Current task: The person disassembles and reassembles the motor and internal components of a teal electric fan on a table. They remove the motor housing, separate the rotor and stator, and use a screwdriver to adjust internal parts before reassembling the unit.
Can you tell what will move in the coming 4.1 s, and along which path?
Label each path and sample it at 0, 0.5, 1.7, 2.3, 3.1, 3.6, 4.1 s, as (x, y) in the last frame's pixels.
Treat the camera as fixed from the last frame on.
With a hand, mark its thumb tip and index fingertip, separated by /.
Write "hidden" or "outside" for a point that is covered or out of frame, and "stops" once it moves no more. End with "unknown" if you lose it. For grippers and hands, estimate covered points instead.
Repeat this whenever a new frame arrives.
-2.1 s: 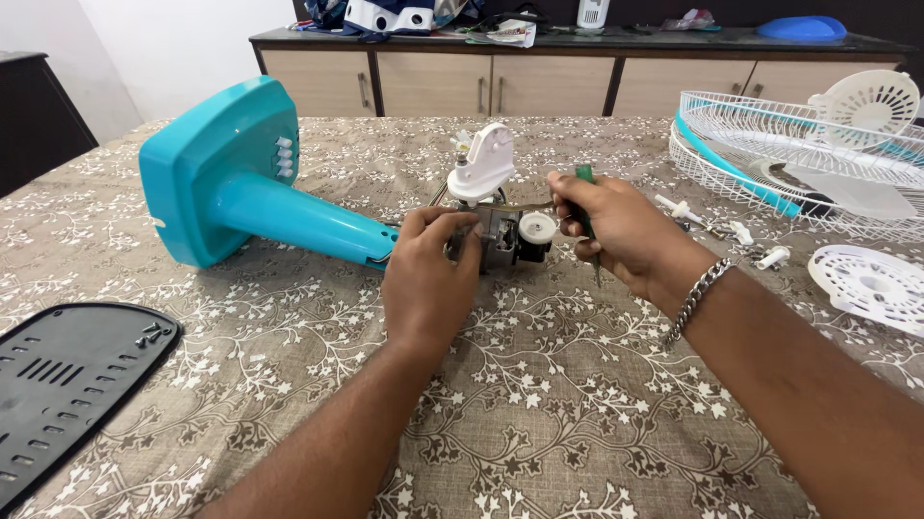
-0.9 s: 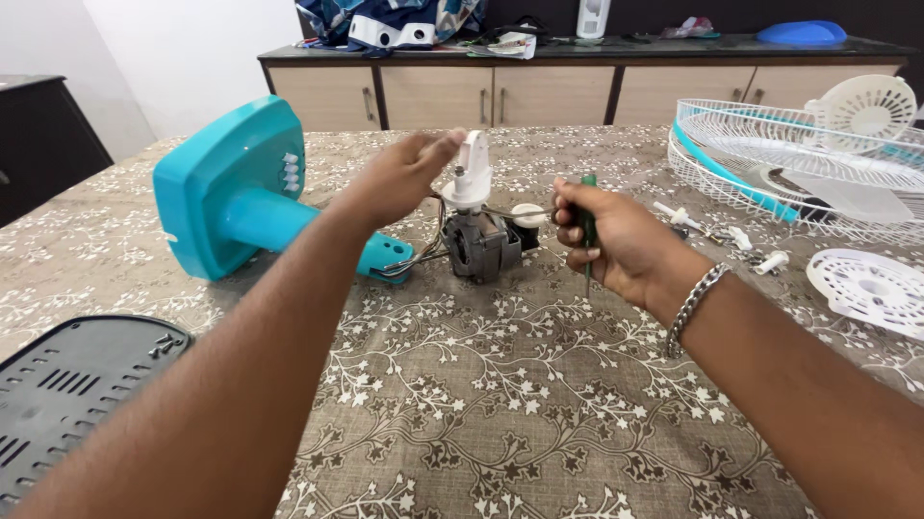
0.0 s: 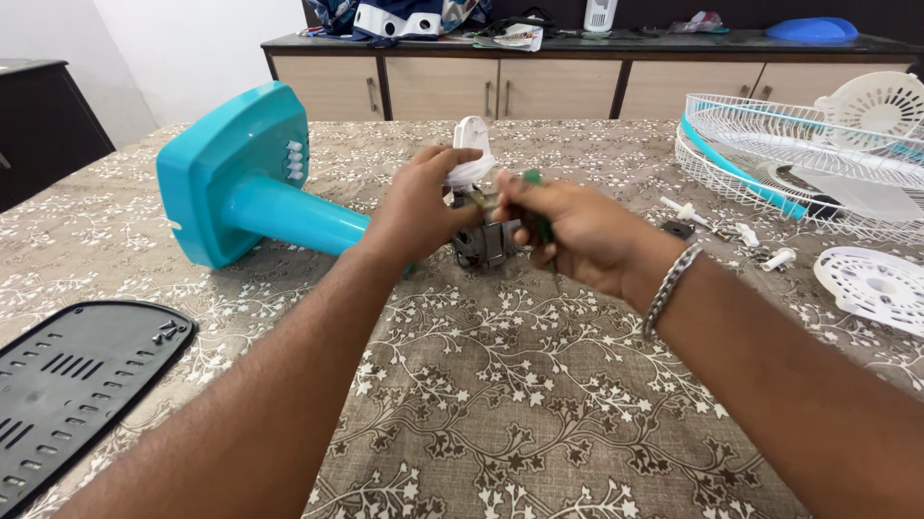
green-handled screwdriver: (543, 225) (514, 240) (676, 245) (702, 244) (560, 207) (561, 236) (571, 266)
fan motor assembly with white swivel bracket: (482, 235) (475, 233) (489, 239) (492, 240) (487, 242) (491, 248) (506, 229)
left hand: (476, 212)/(476, 157) (449, 198)/(451, 129) (452, 215)/(455, 182) (456, 219)/(455, 185) (443, 191)/(452, 206) (464, 205)/(475, 202) (471, 220)/(480, 206)
right hand: (509, 175)/(505, 211) (470, 212)/(481, 248) (652, 284)/(655, 273) (664, 273)/(664, 265) (512, 200)/(527, 216) (525, 225)/(560, 212) (534, 213)/(523, 245)

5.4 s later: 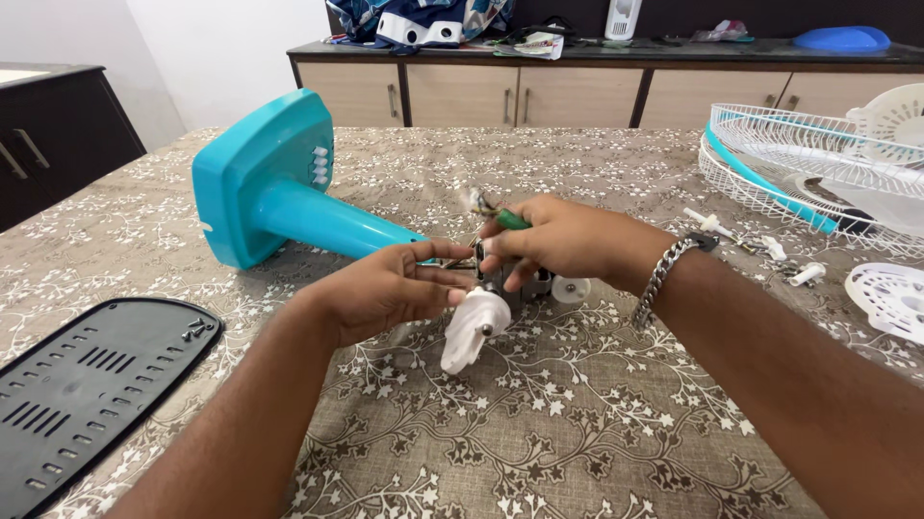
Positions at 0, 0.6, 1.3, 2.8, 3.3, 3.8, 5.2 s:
green-handled screwdriver: (513, 222) (540, 216) (541, 258) (585, 177) (413, 197) (476, 250) (573, 246)
fan motor assembly with white swivel bracket: (515, 277) (511, 269) (499, 290) (509, 297) (507, 294) (510, 296) (522, 301)
teal fan base with stand: (279, 198) (279, 198) (295, 197) (300, 202) stops
left hand: (452, 295)/(468, 257) (500, 329)/(457, 309) (423, 268)/(456, 266) (449, 294)/(438, 280) (444, 298)/(439, 283) (456, 290)/(443, 277) (468, 253)/(466, 245)
right hand: (493, 241)/(484, 243) (517, 266)/(536, 227) (510, 275)/(539, 287) (630, 89)/(591, 162) (409, 208)/(398, 192) (493, 252)/(488, 248) (525, 244)/(520, 261)

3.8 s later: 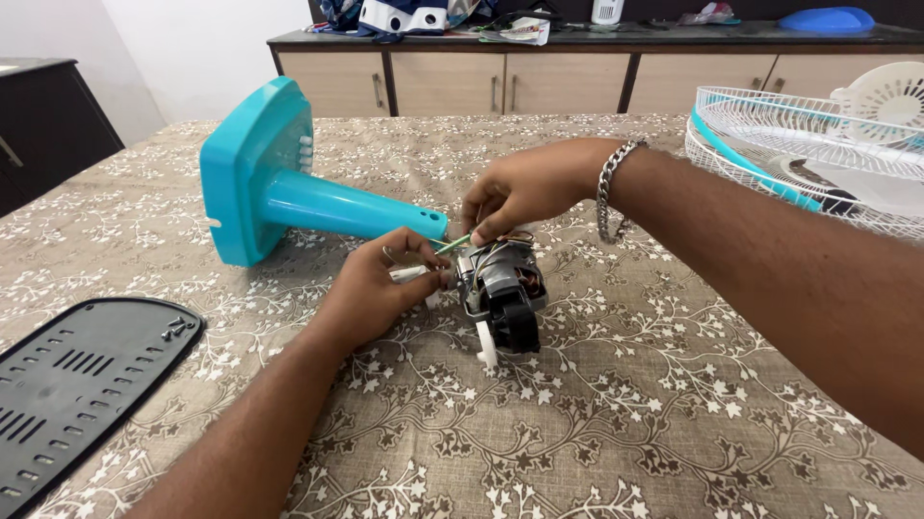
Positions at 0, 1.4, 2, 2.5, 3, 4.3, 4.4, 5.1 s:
green-handled screwdriver: (465, 239) (563, 234) (569, 244) (564, 238) (553, 226) (451, 244) (439, 231) (494, 323)
fan motor assembly with white swivel bracket: (500, 285) (512, 290) (509, 294) (503, 287) (495, 287) (468, 292) (468, 295) (476, 293)
left hand: (445, 280)/(431, 267) (456, 242)/(454, 234) (465, 220)/(458, 217) (451, 231)/(446, 224) (439, 238)/(438, 234) (413, 306)/(413, 292) (415, 307)/(419, 278) (422, 295)/(428, 257)
right hand: (481, 241)/(477, 237) (514, 233)/(510, 250) (527, 238)/(517, 249) (529, 234)/(510, 240) (522, 231)/(494, 236) (452, 264)/(452, 248) (458, 259)/(468, 259) (496, 356)/(481, 303)

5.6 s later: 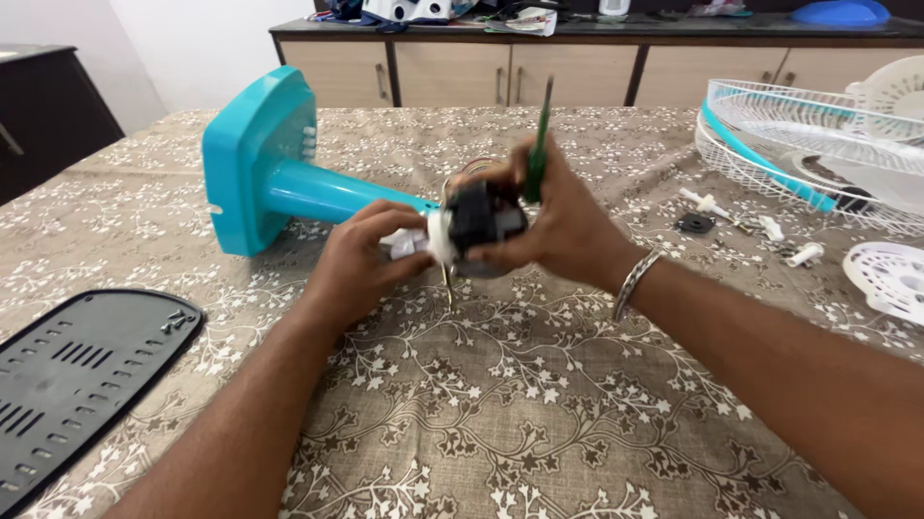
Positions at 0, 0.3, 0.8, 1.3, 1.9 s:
green-handled screwdriver: (540, 144) (555, 86) (549, 171) (549, 137) (513, 287)
fan motor assembly with white swivel bracket: (484, 231) (502, 204) (510, 245) stops
left hand: (433, 258)/(428, 228) (445, 249)/(443, 225) (457, 294)/(451, 279) (453, 308)/(459, 289) (474, 319)/(465, 263)
right hand: (472, 260)/(508, 177) (491, 134)/(518, 105) (495, 186)/(502, 219) (547, 157)/(555, 202) (526, 292)/(528, 306)

